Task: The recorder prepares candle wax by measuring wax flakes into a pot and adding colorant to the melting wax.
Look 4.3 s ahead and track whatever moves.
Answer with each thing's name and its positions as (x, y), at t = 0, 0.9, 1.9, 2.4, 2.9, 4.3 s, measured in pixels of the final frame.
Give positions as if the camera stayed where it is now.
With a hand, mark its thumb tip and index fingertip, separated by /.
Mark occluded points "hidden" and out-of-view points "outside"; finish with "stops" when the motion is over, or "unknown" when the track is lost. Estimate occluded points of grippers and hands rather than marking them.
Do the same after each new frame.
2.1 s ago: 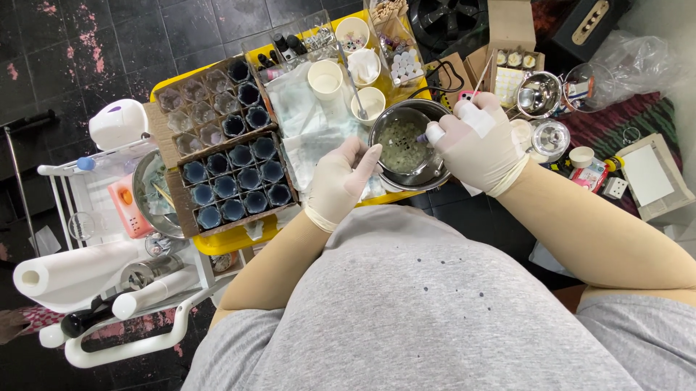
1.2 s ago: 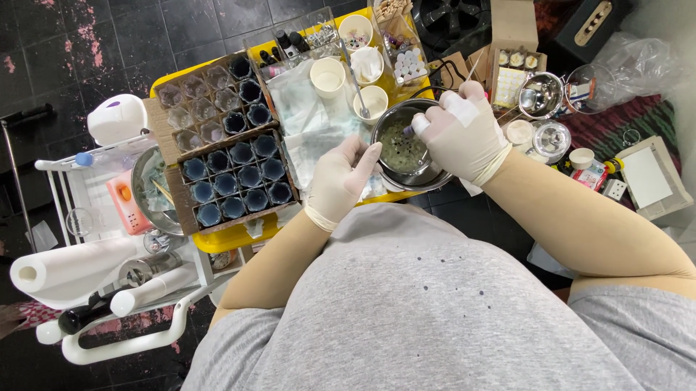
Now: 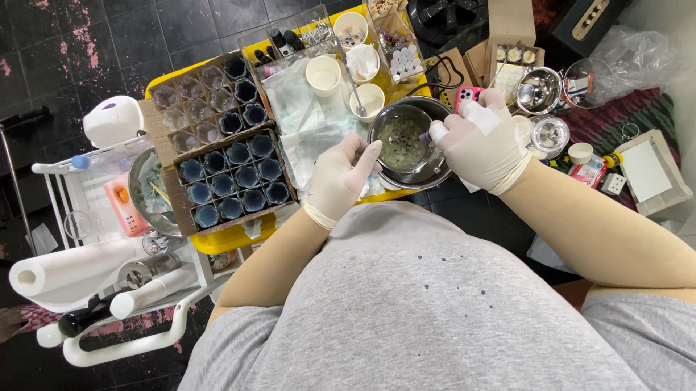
small purple dye bottle: (431, 135) (427, 131) (435, 124) (430, 133) (428, 131) (412, 140)
small black bottle cap: hidden hidden (391, 126) (411, 131) (416, 130) (405, 140)
long thin metal stirring spoon: (482, 90) (484, 88) (483, 94) (478, 102) (476, 98) (457, 105)
left hand: (377, 147)/(372, 161) (376, 145)/(372, 159) (396, 135)/(396, 119) (415, 139)/(414, 125) (414, 131)/(424, 94) (395, 143)/(392, 140)
right hand: (448, 136)/(446, 133) (439, 135)/(444, 129) (440, 134)/(436, 119) (422, 151)/(437, 127) (419, 150)/(439, 126) (411, 154)/(421, 132)

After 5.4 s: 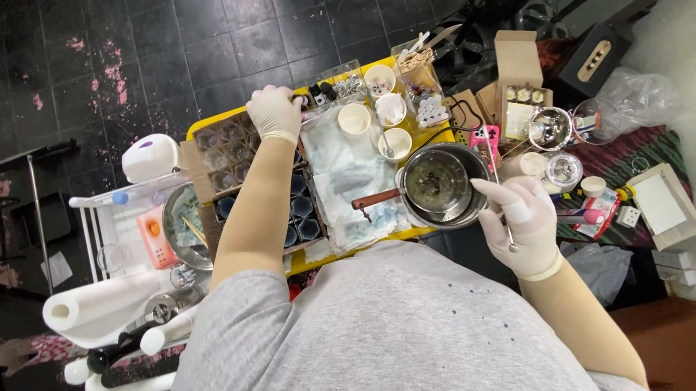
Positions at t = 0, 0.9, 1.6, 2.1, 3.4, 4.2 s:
long thin metal stirring spoon: (498, 187) (490, 176) (466, 191) (486, 181) (483, 173) (487, 161)
small steel melting pot with brown handle: (435, 181) (435, 181) (447, 178) stops
left hand: (300, 100)/(292, 99) (379, 207)/(372, 185) (391, 199)/(391, 184) stops
right hand: (481, 206)/(476, 185) (485, 178)/(490, 168) (468, 197)/(460, 193) (502, 187)/(494, 187) (503, 171)/(495, 169) (511, 161)/(503, 159)

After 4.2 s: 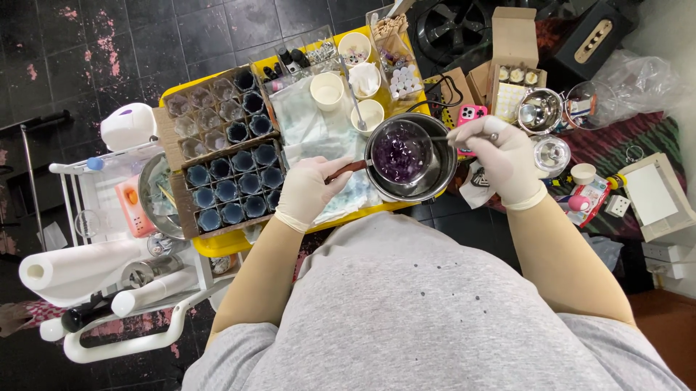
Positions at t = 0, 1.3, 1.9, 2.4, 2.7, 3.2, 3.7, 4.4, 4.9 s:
long thin metal stirring spoon: (446, 139) (442, 154) (434, 150) (440, 165) (440, 163) (443, 144) (434, 167) (430, 168) (439, 145)
right hand: (470, 140)/(461, 138) (463, 154)/(452, 153) (449, 155)/(443, 153) (463, 166)/(452, 164) (462, 166)/(448, 163) (462, 144)/(452, 140) (454, 170)/(441, 166) (449, 174)/(437, 169) (458, 153)/(448, 148)

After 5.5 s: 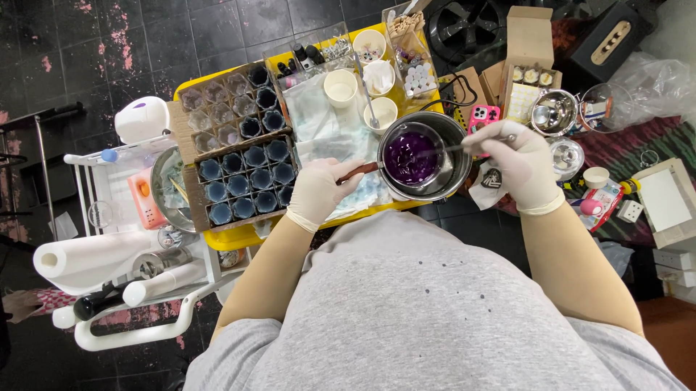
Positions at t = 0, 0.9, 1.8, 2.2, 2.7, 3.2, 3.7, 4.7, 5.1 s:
long thin metal stirring spoon: (459, 147) (458, 158) (436, 174) (433, 169) (450, 158) (444, 173) (431, 169) (445, 164) (448, 159)
right hand: (483, 142)/(474, 139) (477, 159)/(464, 157) (452, 181)/(439, 177) (448, 179)/(437, 176) (466, 167)/(456, 160) (461, 175)/(450, 172) (445, 179)/(436, 176) (459, 170)/(450, 164) (464, 171)/(455, 168)

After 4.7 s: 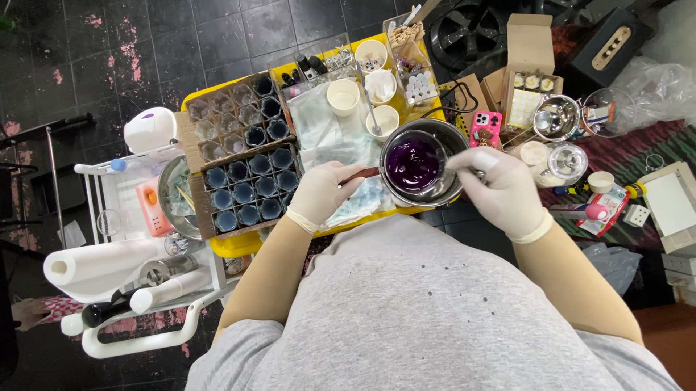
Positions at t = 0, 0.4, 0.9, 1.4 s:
long thin metal stirring spoon: (446, 165) (450, 161) (453, 179) (430, 185)
right hand: (460, 172)/(451, 166) (465, 172)/(456, 170) (468, 184)/(458, 181) (443, 190)/(433, 185)

